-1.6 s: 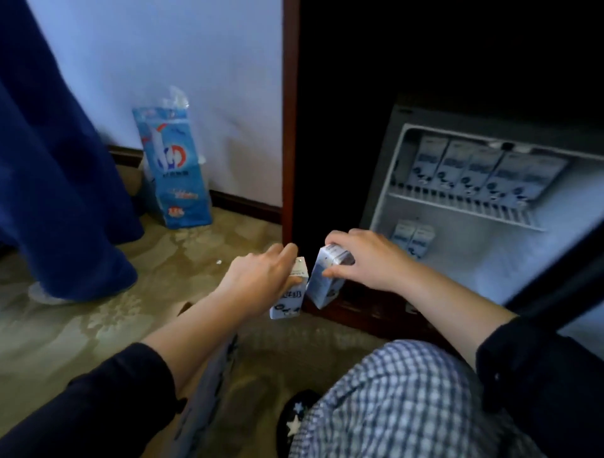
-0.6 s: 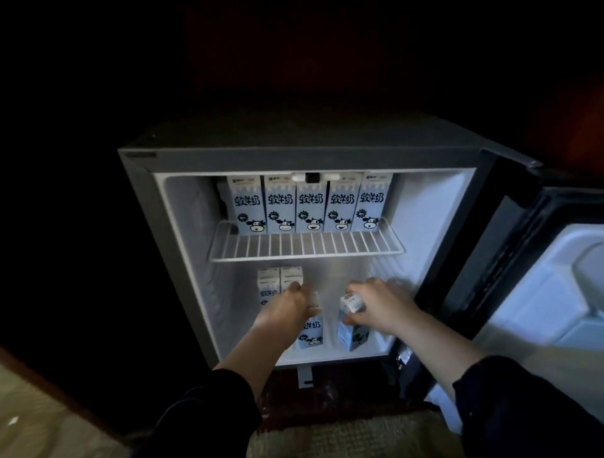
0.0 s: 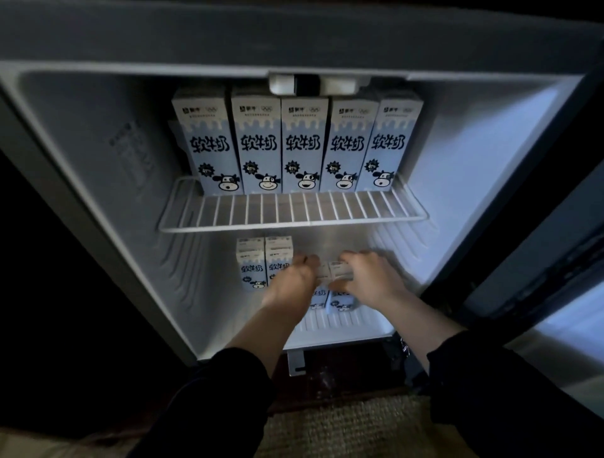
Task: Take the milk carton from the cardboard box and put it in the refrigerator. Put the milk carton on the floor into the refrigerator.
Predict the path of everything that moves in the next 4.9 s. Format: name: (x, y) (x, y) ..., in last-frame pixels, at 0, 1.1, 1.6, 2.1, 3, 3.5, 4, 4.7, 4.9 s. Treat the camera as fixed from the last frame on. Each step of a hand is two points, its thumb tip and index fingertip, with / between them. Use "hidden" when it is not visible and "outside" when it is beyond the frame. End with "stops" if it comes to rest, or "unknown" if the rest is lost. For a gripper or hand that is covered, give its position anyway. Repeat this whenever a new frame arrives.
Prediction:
blue and white milk carton: (319, 288) (316, 280) (306, 259) stops
blue and white milk carton: (342, 287) (342, 284) (330, 260) (329, 260) (335, 259) stops
left hand: (310, 277)/(315, 263) (295, 268)/(292, 239) (275, 273)/(265, 237) (275, 274)/(264, 236) (313, 298)/(306, 283) outside/(587, 448) outside outside outside
right hand: (327, 284)/(339, 269) (325, 274)/(329, 259) (316, 256)/(314, 237) (316, 254)/(309, 231) (349, 284)/(346, 277) outside outside outside outside

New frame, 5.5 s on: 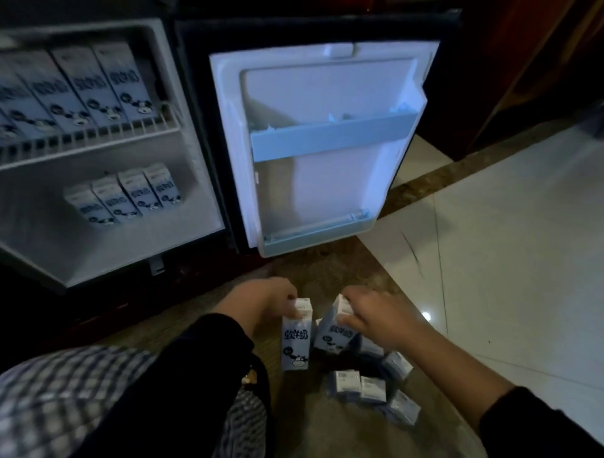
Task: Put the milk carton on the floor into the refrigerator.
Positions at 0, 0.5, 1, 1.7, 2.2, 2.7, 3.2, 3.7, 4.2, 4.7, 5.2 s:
blue and white milk carton: (296, 334) (171, 224) outside outside (9, 126) (15, 125) (8, 126) outside stops
blue and white milk carton: (336, 326) (223, 192) (23, 109) outside (4, 103) (14, 104) (7, 106) (3, 103) stops
left hand: (301, 313)/(294, 305) (150, 200)/(151, 193) outside outside outside outside outside (41, 171)/(51, 166) (269, 245)/(261, 233) (356, 359)/(351, 346) (339, 390)/(338, 364)
right hand: (335, 312)/(340, 298) (233, 176)/(242, 156) (39, 107)/(41, 71) outside outside/(11, 84) (18, 127)/(41, 119) (24, 133)/(53, 114) (89, 153)/(108, 159) (292, 237)/(298, 224) (366, 347)/(364, 337) (365, 391)/(367, 373)

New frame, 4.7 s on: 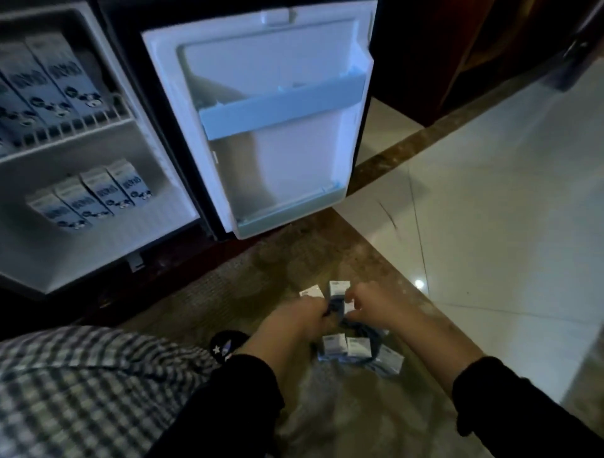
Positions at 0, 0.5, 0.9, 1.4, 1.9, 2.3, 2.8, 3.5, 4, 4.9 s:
blue and white milk carton: (333, 347) (338, 344) (337, 341) (313, 312) (175, 221) (10, 148) outside outside outside outside
blue and white milk carton: (358, 349) (355, 348) (355, 341) (348, 301) (230, 205) (70, 117) (26, 90) (37, 95) (52, 99) (43, 100)
left hand: (335, 321)/(332, 310) (328, 355)/(326, 332) (327, 342)/(326, 331) (317, 300)/(318, 288) (166, 196)/(162, 186) outside outside outside (23, 141)/outside (43, 163)/(52, 167)
right hand: (346, 310)/(344, 301) (353, 353)/(354, 337) (347, 343)/(349, 329) (346, 293)/(344, 283) (225, 191)/(236, 181) (70, 111)/(84, 92) (27, 93)/(15, 59) (22, 86)/(4, 50) (46, 114)/(57, 94) (58, 119)/(65, 131)

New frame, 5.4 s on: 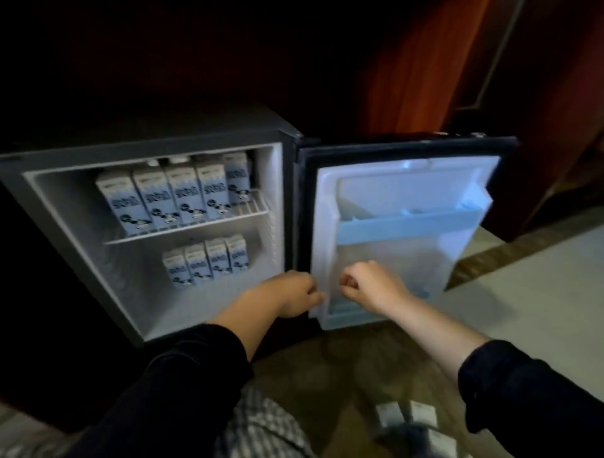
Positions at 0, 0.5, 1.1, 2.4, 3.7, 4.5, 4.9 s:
blue and white milk carton: (390, 417) (390, 417) (389, 425) (386, 268) (248, 188) stops
left hand: (325, 292)/(314, 294) (398, 390)/(384, 384) (392, 441)/(384, 413) (390, 273)/(367, 280) (242, 215)/(235, 192) (232, 225)/(231, 203) (224, 230)/(221, 210)
right hand: (337, 287)/(343, 291) (424, 397)/(427, 397) (392, 428)/(392, 408) (387, 236)/(392, 243) (230, 180)/(251, 175) (249, 198)/(254, 201) (249, 201)/(255, 208)

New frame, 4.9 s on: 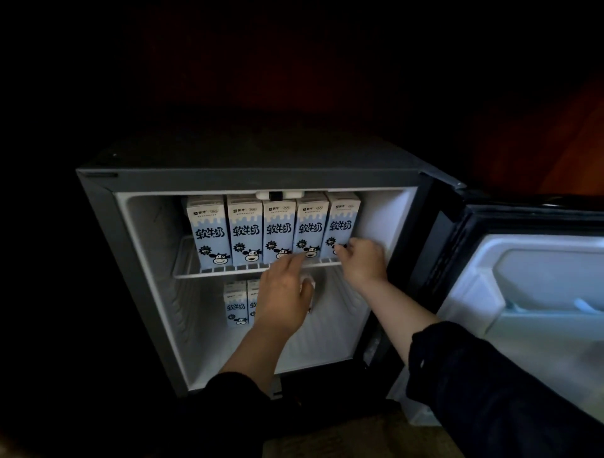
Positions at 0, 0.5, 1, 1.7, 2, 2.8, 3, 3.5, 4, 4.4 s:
blue and white milk carton: outside outside outside outside outside outside outside outside (246, 374) (225, 344)
blue and white milk carton: outside outside outside outside outside outside outside outside (333, 344) (275, 337)
left hand: (307, 276)/(305, 250) (387, 338)/(375, 341) outside outside outside outside outside (448, 446)/(425, 407) (245, 352)/(240, 336) (218, 331)/(214, 315)
right hand: (339, 243)/(343, 252) (413, 318)/(425, 339) outside outside outside outside outside outside/(555, 443) (322, 335)/(322, 302) (270, 333)/(270, 305)

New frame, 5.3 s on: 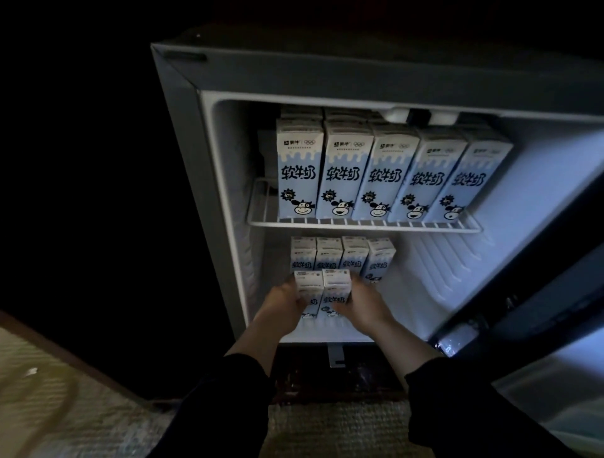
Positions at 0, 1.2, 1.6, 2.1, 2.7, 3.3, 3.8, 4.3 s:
blue and white milk carton: (309, 293) (301, 275) (302, 275) (303, 275) (299, 269) (299, 269) hidden hidden
blue and white milk carton: (335, 292) (326, 277) (328, 277) (329, 276) (319, 266) (319, 266) (319, 266) hidden
left hand: (305, 296)/(297, 280) (300, 283)/(297, 266) (301, 282)/(297, 266) (305, 291)/(286, 282) (396, 311)/(368, 308) outside outside outside
right hand: (329, 304)/(343, 276) (329, 283)/(335, 293) (331, 282)/(337, 290) (339, 284)/(341, 298) (420, 306)/(429, 306) outside outside outside

